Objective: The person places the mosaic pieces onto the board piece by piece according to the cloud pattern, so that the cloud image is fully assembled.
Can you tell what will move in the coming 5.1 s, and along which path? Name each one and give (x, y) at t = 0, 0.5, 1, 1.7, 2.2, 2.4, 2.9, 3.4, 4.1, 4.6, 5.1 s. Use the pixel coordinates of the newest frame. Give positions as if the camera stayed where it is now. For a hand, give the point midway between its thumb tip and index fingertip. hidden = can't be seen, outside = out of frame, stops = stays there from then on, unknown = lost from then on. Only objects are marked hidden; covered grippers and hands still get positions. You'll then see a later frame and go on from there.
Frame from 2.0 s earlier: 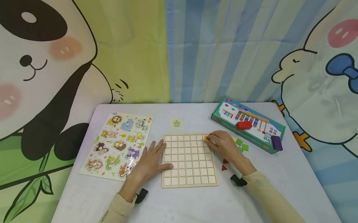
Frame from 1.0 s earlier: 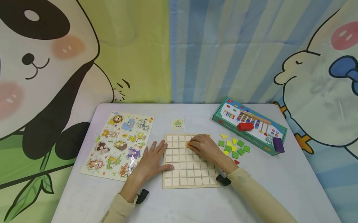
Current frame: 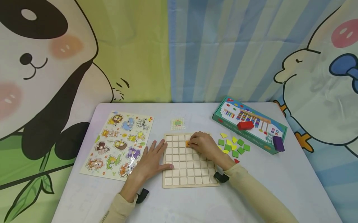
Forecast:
yellow mosaic piece: (224, 135) (224, 135) (223, 135) (223, 136) (223, 136) (223, 136) (208, 136) (196, 143) stops
right hand: (187, 146) (193, 146) (216, 136) (222, 137) (222, 138) (220, 138) (207, 139) (194, 145) stops

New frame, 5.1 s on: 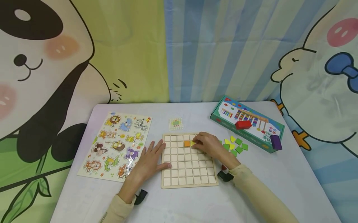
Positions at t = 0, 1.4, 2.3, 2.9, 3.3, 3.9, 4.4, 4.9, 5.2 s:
yellow mosaic piece: (227, 141) (227, 141) (228, 141) (227, 141) (228, 141) (226, 140) (208, 143) (202, 149) (201, 149)
right hand: (191, 145) (233, 143) (228, 144) (226, 144) (226, 143) (224, 143) (206, 144) (199, 151) (198, 151)

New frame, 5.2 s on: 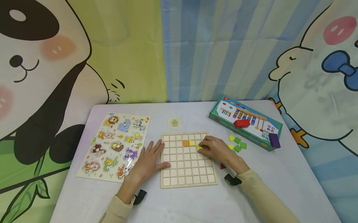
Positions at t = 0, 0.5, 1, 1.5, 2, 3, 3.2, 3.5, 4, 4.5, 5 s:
yellow mosaic piece: (232, 138) (232, 138) (232, 138) (232, 138) (230, 138) (228, 138) (228, 138) (226, 138) (219, 140) (202, 153) (200, 155)
right hand: (197, 150) (197, 151) (197, 151) (200, 149) (220, 141) (226, 140) (226, 140) (224, 139) (216, 142) (199, 155) (197, 158)

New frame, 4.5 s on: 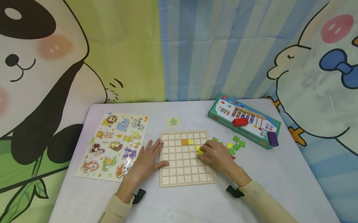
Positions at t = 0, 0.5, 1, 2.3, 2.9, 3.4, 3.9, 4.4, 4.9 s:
green square tile: (215, 139) (215, 139) (215, 139) (215, 139) (215, 139) (215, 140) (205, 141) (193, 148) (192, 148)
right hand: (198, 154) (196, 157) (197, 157) (215, 142) (215, 142) (215, 143) (206, 143) (193, 149) (192, 150)

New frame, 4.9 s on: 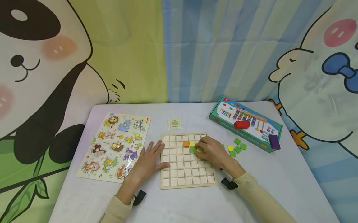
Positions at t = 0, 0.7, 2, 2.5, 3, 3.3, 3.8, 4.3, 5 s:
green square tile: hidden hidden (221, 147) (221, 146) (221, 146) (220, 144) (203, 149) (195, 156) (194, 156)
right hand: (193, 152) (204, 146) (222, 149) (221, 148) (221, 148) (221, 147) (204, 152) (195, 158) (194, 159)

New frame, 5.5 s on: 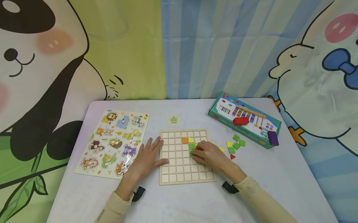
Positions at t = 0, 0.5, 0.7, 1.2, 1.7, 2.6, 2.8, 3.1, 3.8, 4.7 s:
green square tile: (242, 142) (242, 142) (242, 142) (242, 142) (242, 142) (242, 142) (242, 142) (238, 140) (188, 145) (185, 146)
right hand: (190, 157) (191, 157) (192, 158) (219, 145) (242, 144) (244, 146) (244, 147) (239, 145) (189, 148) (186, 149)

